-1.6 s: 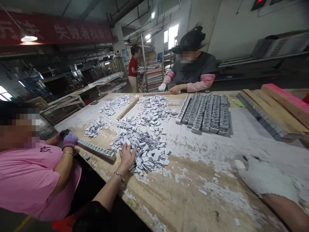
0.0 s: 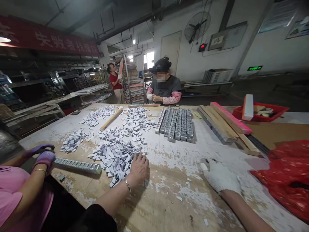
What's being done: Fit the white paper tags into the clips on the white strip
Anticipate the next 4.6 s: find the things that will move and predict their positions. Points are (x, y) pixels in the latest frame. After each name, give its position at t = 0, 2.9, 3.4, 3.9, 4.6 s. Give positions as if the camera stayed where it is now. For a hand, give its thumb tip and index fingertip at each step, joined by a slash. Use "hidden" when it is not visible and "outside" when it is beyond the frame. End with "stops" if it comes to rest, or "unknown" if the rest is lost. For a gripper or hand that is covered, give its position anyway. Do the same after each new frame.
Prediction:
long white strip with clips: hidden (113, 124) (116, 120) (111, 135) (152, 219)
small white-handled hand tool: (204, 166) (204, 167) (206, 168) (197, 167) hidden
left hand: (149, 166)/(148, 160) (111, 136)/(109, 135) (110, 132)/(109, 133) (97, 161)/(96, 159) (125, 190)/(126, 194)
right hand: (203, 162)/(205, 161) (204, 163)/(204, 163) (204, 163)/(206, 161) (196, 163)/(197, 156) (152, 221)/(150, 208)

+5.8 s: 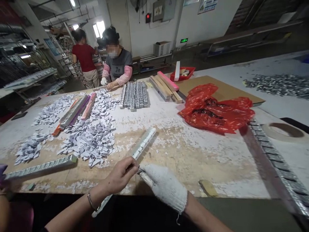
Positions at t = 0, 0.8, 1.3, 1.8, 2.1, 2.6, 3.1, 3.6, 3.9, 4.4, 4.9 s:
long white strip with clips: (129, 166) (131, 160) (123, 172) (123, 172) (121, 170) (121, 170) (121, 170) (121, 170) (122, 167) (122, 166) (121, 169)
small white-handled hand tool: (146, 177) (159, 138) (150, 148) (148, 149) (148, 149) (152, 157) (143, 168) (146, 166) (144, 147) (141, 146) (150, 157)
left hand: (139, 167)/(135, 173) (151, 142)/(145, 132) (140, 153)/(137, 149) (140, 155)/(138, 151) (133, 143)/(130, 140) (117, 136)/(118, 136) (133, 159)/(131, 165) (139, 157)/(141, 162) (139, 151)/(133, 143) (138, 150)/(134, 145) (113, 141)/(115, 140)
right hand: (143, 174)/(139, 174) (159, 137)/(161, 139) (151, 146)/(151, 148) (149, 148)/(150, 150) (148, 148)/(148, 144) (150, 154)/(148, 148) (144, 166)/(140, 166) (145, 163)/(145, 168) (145, 149)/(146, 148) (140, 148)/(141, 147) (149, 155)/(148, 153)

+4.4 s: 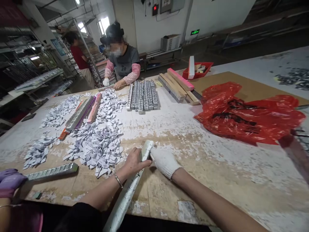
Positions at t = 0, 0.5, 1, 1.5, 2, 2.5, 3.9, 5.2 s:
long white strip with clips: (132, 182) (132, 189) (132, 189) (132, 189) (132, 182) (131, 183) (134, 201) (134, 201)
small white-handled hand tool: (152, 155) (164, 170) (156, 184) (163, 189) (151, 164) (148, 161) (157, 188) (157, 170)
left hand: (149, 161)/(144, 154) (121, 150)/(123, 147) (151, 178)/(148, 181) (154, 181)/(151, 183) (141, 158)/(140, 158) (140, 159)/(141, 159) (151, 181)/(148, 187) (117, 137)/(121, 137)
right hand: (151, 158)/(152, 156) (162, 167)/(160, 165) (154, 180)/(152, 183) (157, 185)/(162, 195) (153, 162)/(153, 164) (149, 160)/(150, 162) (155, 184)/(157, 191) (157, 168)/(152, 160)

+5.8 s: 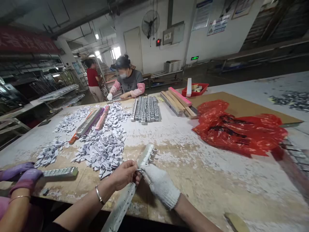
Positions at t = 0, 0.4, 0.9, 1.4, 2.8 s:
small white-handled hand tool: (145, 177) (152, 194) (151, 176) (151, 170) (156, 198)
left hand: (140, 167)/(138, 170) (143, 186)/(139, 188) (135, 163)/(137, 166) (127, 156)/(128, 156) (146, 189)/(142, 190)
right hand: (144, 175)/(138, 168) (146, 190)/(146, 196) (152, 173)/(152, 177) (150, 167)/(149, 164) (149, 192)/(151, 201)

